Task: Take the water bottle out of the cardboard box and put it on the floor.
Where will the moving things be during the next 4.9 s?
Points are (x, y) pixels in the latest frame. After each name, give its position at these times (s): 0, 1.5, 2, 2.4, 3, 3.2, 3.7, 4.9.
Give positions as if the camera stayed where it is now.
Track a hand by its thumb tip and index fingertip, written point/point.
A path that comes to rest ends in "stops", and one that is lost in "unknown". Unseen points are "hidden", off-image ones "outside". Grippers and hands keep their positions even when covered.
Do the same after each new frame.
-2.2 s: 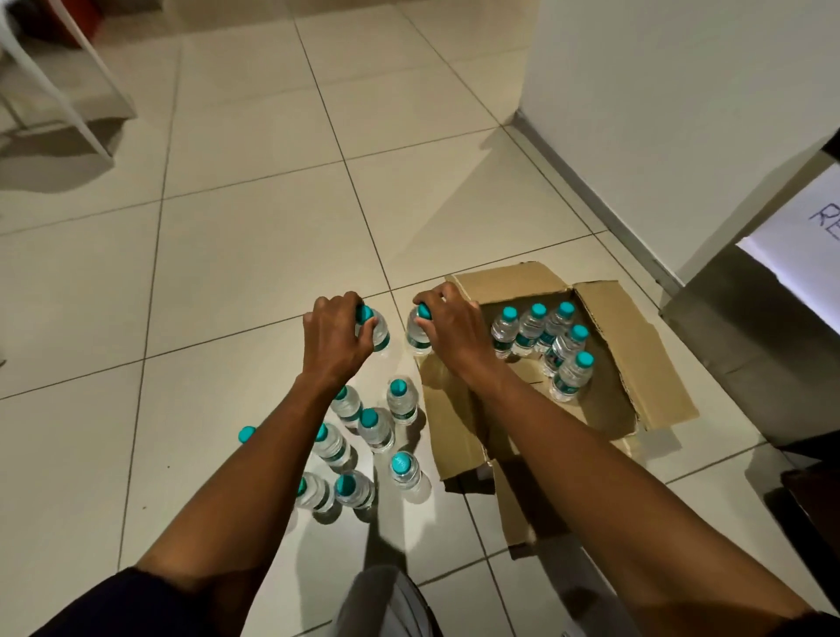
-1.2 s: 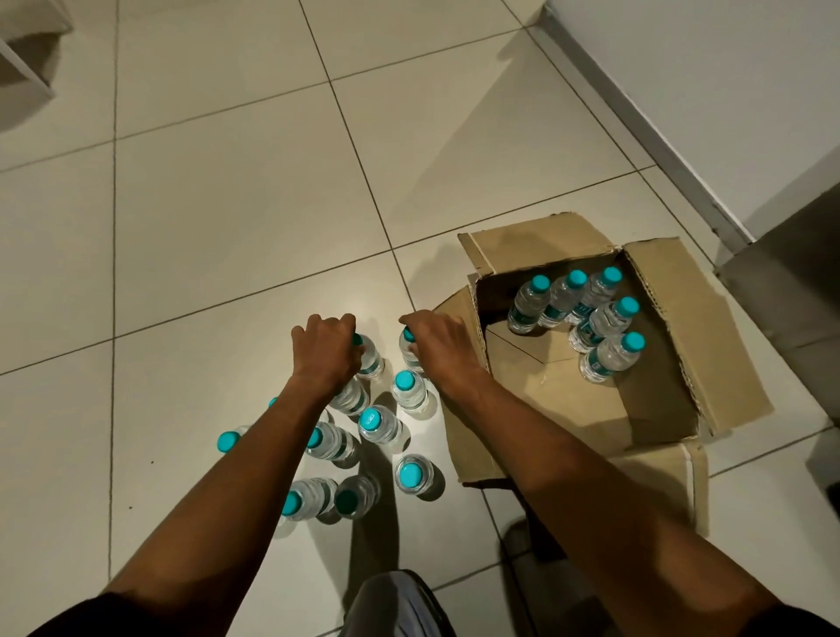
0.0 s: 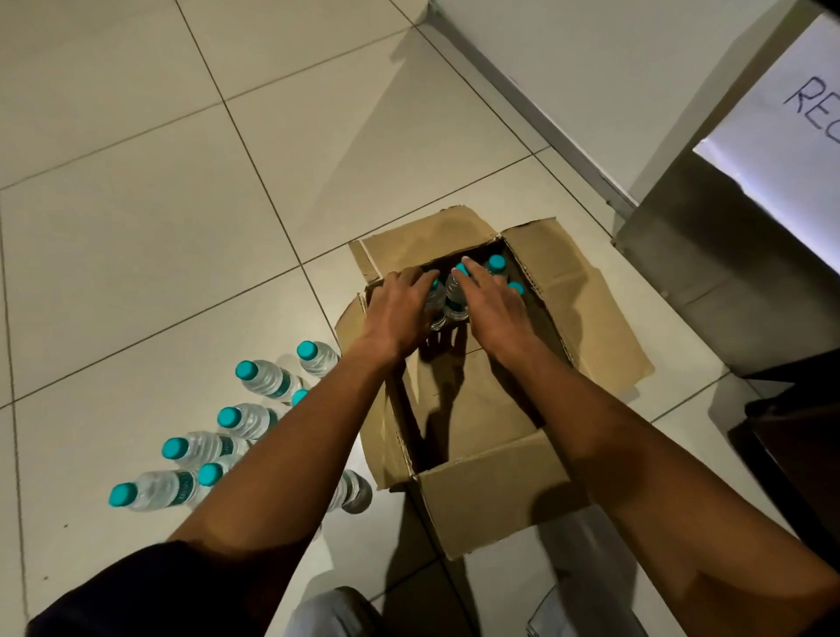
small water bottle with teal cap: (432, 302) (366, 313) (186, 326) (197, 372) (220, 389) stops
small water bottle with teal cap: (457, 293) (437, 309) (272, 299) (257, 329) (284, 359) (287, 349) stops
small water bottle with teal cap: (517, 293) (517, 293) (517, 293) (517, 293) (517, 293) (517, 293) (517, 293) (506, 329)
small water bottle with teal cap: (511, 340) (511, 340) (511, 340) (511, 340) (511, 340) (511, 340) (511, 340) (512, 361)
left hand: (434, 308)/(432, 264) (351, 304)/(341, 288) (163, 316)/(144, 310) (184, 363)/(169, 353) (205, 380)/(199, 364) (212, 360)/(195, 349) (326, 320)/(317, 307) (516, 329)/(526, 303)
right hand: (481, 318)/(460, 265) (443, 304)/(436, 269) (262, 290)/(256, 260) (269, 335)/(241, 311) (288, 357)/(268, 336) (280, 351)/(264, 322) (404, 323)/(400, 296) (519, 376)/(515, 355)

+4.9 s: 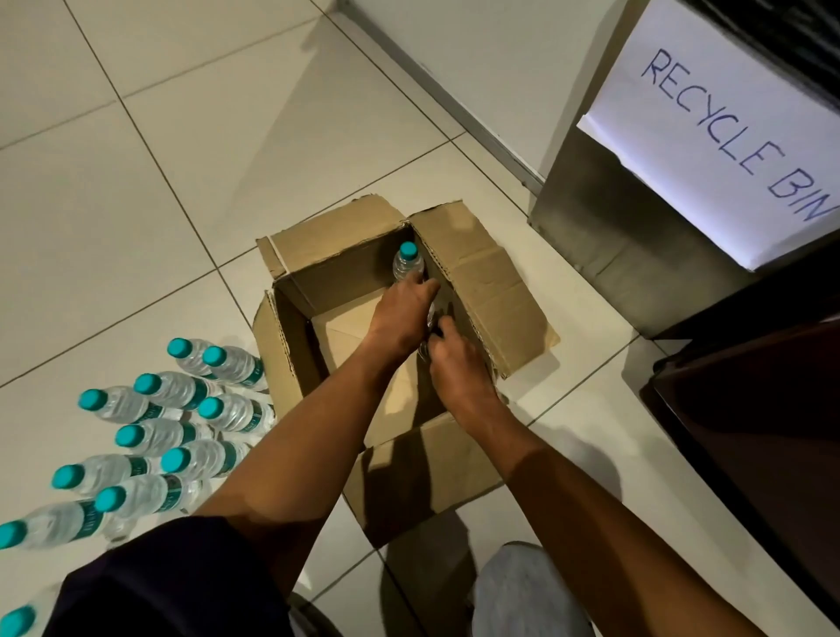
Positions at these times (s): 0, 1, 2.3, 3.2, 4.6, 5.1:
small water bottle with teal cap: (430, 315) (181, 336) (26, 489) hidden (31, 482) (31, 482)
small water bottle with teal cap: (430, 345) (292, 338) (50, 456) (83, 439) stops
small water bottle with teal cap: (408, 263) (408, 263) (408, 263) (408, 263) (414, 267) (419, 293)
left hand: (427, 313)/(436, 286) (140, 335)/(121, 303) outside outside (418, 278)/(414, 237) (414, 285)/(416, 271)
right hand: (435, 358)/(430, 338) (278, 337)/(275, 303) (41, 460)/(12, 441) (76, 412)/(66, 384) (472, 323)/(470, 302) (471, 324)/(468, 303)

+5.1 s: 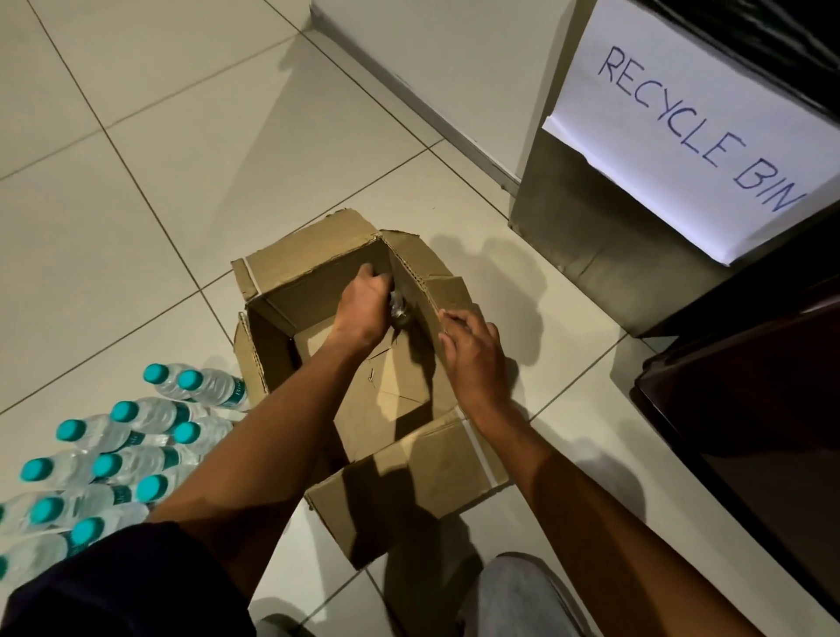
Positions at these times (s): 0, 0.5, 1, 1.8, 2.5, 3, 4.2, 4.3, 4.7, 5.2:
small water bottle with teal cap: (395, 305) (311, 308) (88, 317) (130, 386) (127, 392) stops
left hand: (388, 298)/(389, 284) (297, 294)/(289, 272) (61, 311)/(42, 294) (108, 387)/(100, 375) (118, 354)/(90, 335) (224, 411)/(185, 360) outside outside outside outside
right hand: (445, 335)/(442, 313) (427, 335)/(430, 311) (301, 382)/(309, 356) (276, 432)/(271, 405) (273, 415)/(275, 369) (276, 430)/(287, 362) outside outside outside outside/(475, 616)

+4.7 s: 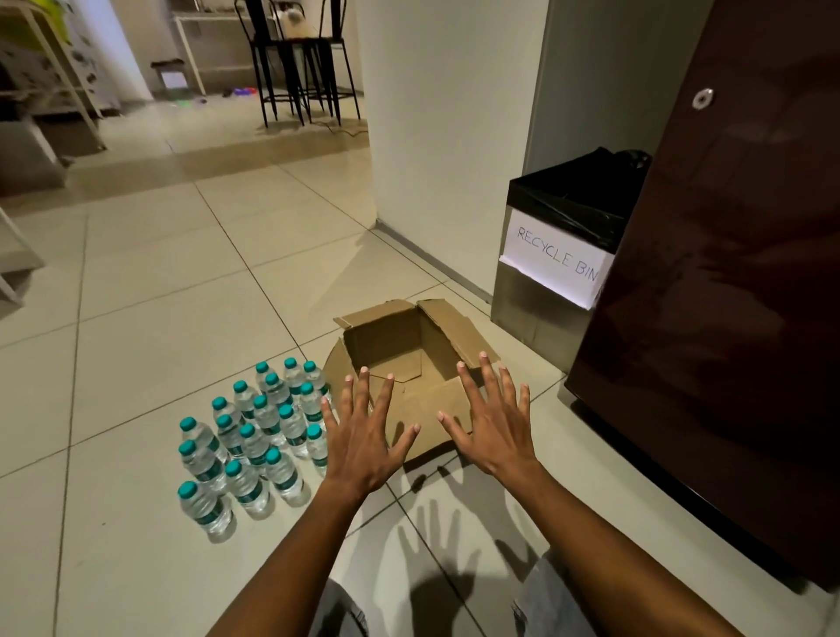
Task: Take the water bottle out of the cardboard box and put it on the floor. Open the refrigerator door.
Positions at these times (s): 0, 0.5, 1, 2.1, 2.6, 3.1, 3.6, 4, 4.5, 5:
maroon refrigerator door: (728, 296) (728, 296) (728, 296) (728, 296) (728, 296) (728, 296) (728, 296) (728, 296) outside outside
left hand: (415, 423)/(386, 372) (425, 410)/(398, 366) (458, 310)/(418, 267) unknown
right hand: (441, 411)/(463, 361) (443, 403)/(464, 358) (479, 316)/(509, 267) unknown

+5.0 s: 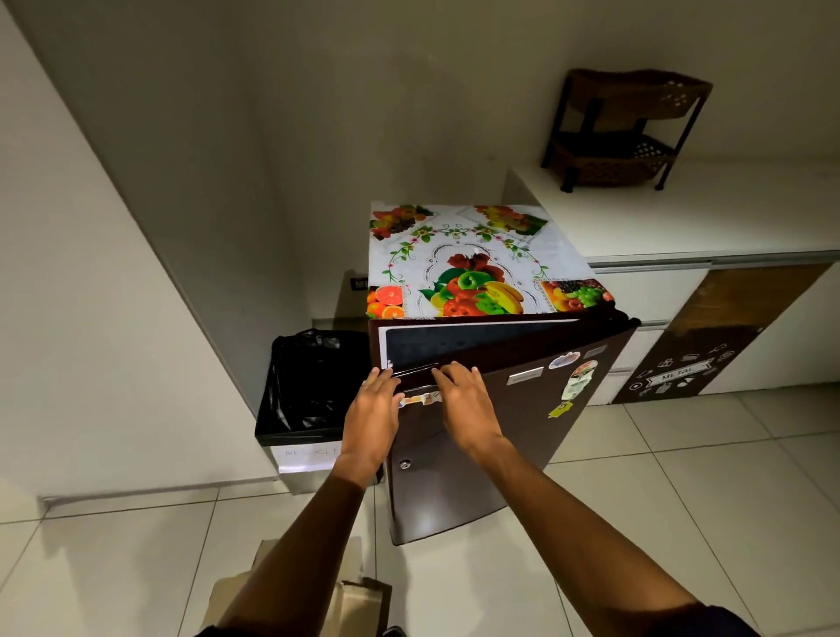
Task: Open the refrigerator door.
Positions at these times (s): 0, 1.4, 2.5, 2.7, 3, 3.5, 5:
maroon refrigerator door: (496, 427) (568, 502) (657, 497) (670, 491) (682, 483) (701, 477) (756, 466)
left hand: (399, 393)/(395, 376) (646, 474)/(668, 466) (771, 486)/(794, 444) (792, 478)/(804, 436) (809, 472)/(814, 427) (816, 465)/(819, 417) (816, 449)/(810, 395)
right hand: (454, 399)/(437, 362) (696, 509)/(686, 493) outside outside outside outside outside

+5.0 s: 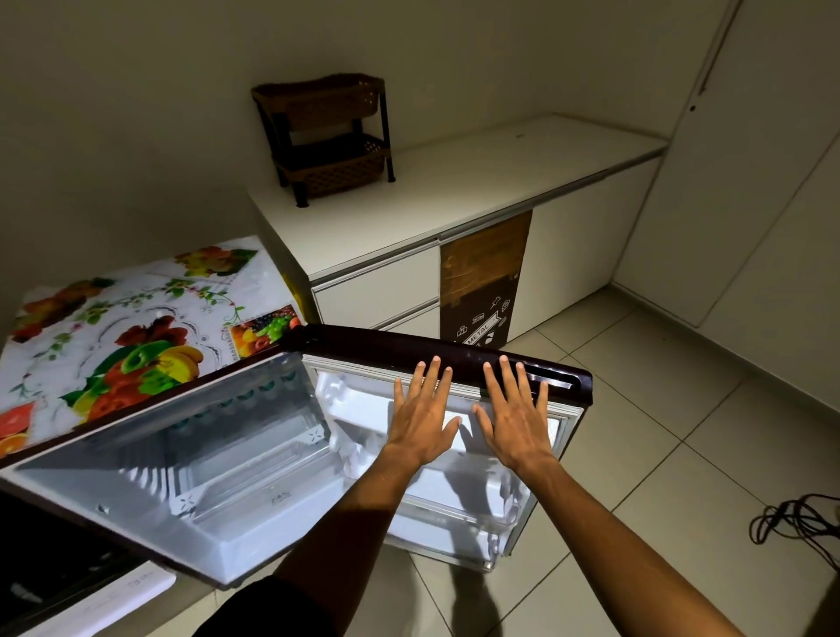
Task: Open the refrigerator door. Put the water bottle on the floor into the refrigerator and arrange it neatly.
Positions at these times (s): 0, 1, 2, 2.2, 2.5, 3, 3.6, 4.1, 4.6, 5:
left hand: (459, 415)/(446, 366) (226, 550)/(192, 506) (246, 575)/(216, 551) (257, 577)/(231, 556) (267, 572)/(243, 554) (260, 558)/(233, 537) (226, 504)/(201, 486) (195, 443)/(176, 430) (184, 421)/(162, 403) (180, 416)/(169, 398)
right hand: (473, 403)/(490, 363) (246, 506)/(271, 443) (245, 556)/(252, 512) (260, 557)/(265, 518) (266, 559)/(270, 521) (263, 554)/(267, 515) (229, 497)/(233, 463) (203, 447)/(195, 422) (191, 418)/(183, 397) (193, 403)/(182, 394)

